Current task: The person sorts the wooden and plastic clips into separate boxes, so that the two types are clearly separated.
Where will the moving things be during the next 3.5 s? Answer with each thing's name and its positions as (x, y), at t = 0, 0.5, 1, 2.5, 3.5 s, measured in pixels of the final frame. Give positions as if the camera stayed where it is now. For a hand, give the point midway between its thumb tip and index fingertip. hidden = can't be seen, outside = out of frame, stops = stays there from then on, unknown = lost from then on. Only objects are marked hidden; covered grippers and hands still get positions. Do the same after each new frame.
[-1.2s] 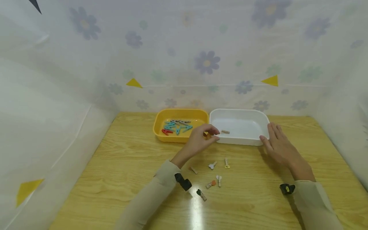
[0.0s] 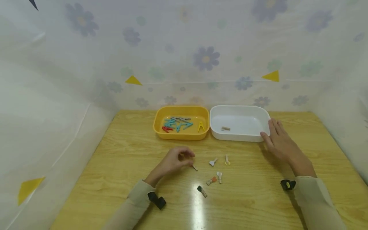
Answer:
plain small wooden clip: (195, 168) (194, 167) (195, 167) (205, 154) (220, 131)
left hand: (196, 160) (196, 165) (195, 165) (204, 154) (219, 131)

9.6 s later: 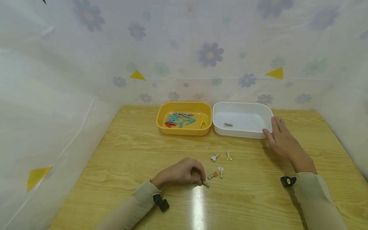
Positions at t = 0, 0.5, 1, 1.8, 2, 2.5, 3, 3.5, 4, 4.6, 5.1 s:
wooden clip with dark green decoration: (205, 183) (207, 176) (210, 164) (217, 148) (222, 142) (227, 127) (233, 117) (235, 114) (236, 114) (235, 114) (232, 119)
left hand: (205, 182) (206, 175) (211, 164) (218, 149) (222, 143) (227, 128) (233, 118) (236, 115) stops

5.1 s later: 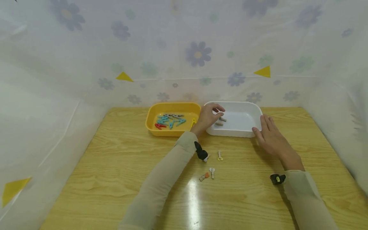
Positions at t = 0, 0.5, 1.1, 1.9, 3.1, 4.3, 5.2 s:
wooden clip with white decoration: (207, 158) (207, 158) (207, 158) (207, 158) (207, 158) (206, 157) (212, 146)
left hand: (226, 112) (224, 116) (217, 125) (205, 144) (206, 152) (209, 158) (214, 148)

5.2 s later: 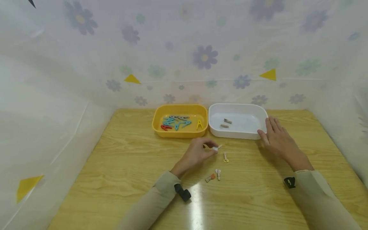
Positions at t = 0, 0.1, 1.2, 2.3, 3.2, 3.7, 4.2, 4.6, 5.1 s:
wooden clip with white decoration: (217, 148) (219, 147) (233, 125) (239, 119) (236, 128) stops
left hand: (219, 149) (220, 148) (236, 126) (242, 120) (242, 122) (240, 121) (235, 127) (229, 136) (221, 152)

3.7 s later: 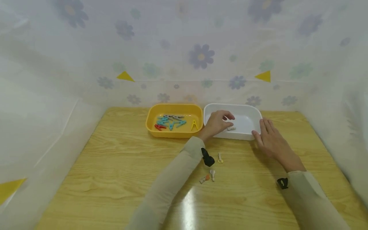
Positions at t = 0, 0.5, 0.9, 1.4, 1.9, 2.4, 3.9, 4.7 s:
wooden clip with orange decoration: (205, 179) (205, 179) (205, 179) (205, 179) (205, 179) (205, 179) (207, 170) (217, 151)
left hand: (236, 121) (230, 127) (225, 137) (217, 152) (211, 165) (209, 174) (210, 172) (219, 152)

